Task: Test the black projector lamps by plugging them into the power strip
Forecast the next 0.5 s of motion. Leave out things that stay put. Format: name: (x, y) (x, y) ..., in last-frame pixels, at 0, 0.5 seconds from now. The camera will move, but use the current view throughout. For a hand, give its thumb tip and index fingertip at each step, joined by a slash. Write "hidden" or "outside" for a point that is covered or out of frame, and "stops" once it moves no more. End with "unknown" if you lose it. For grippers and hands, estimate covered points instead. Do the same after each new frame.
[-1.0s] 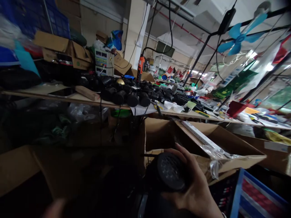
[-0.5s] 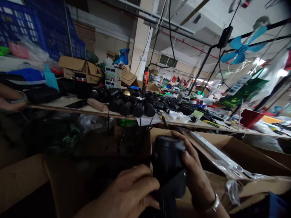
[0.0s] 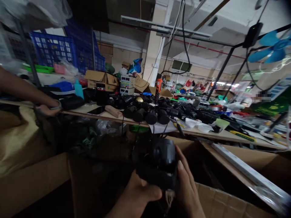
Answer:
black projector lamp: (160, 162) (148, 165)
left hand: (166, 191)/(160, 157) (154, 178)/(137, 153)
right hand: (180, 165)/(174, 151) (158, 169)/(158, 157)

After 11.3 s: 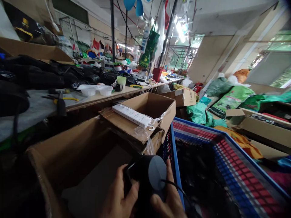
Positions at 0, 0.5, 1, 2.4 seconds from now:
black projector lamp: (148, 176) (148, 174) (115, 143) (110, 129)
left hand: (138, 179)/(129, 167) (140, 176)/(132, 167) (102, 148)/(95, 146) (98, 137)/(96, 137)
right hand: (149, 197)/(164, 163) (169, 207)/(172, 186) (160, 135)/(159, 135) (142, 119)/(142, 118)

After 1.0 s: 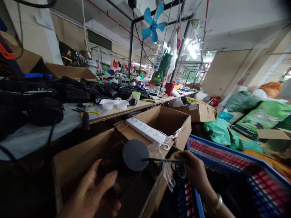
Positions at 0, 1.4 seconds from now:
black projector lamp: (130, 162) (125, 144)
left hand: (121, 170)/(111, 164) (114, 153)/(112, 152)
right hand: (177, 158)/(177, 157) (157, 135)/(156, 134)

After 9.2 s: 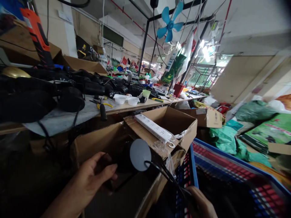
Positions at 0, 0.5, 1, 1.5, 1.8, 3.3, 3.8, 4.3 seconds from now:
black projector lamp: (134, 157) (133, 147) (137, 142) (142, 133) (145, 133) (135, 142) (137, 178) outside
left hand: (119, 163)/(112, 159) (125, 152)/(121, 152) (127, 148)/(126, 144) (127, 141)/(128, 137) (129, 143)/(128, 137) (124, 148)/(123, 142) (126, 199)/(126, 196) outside
right hand: (185, 197)/(182, 196) (170, 129)/(165, 126) (165, 135)/(163, 130) (161, 132)/(162, 131) (162, 132)/(163, 133) unknown

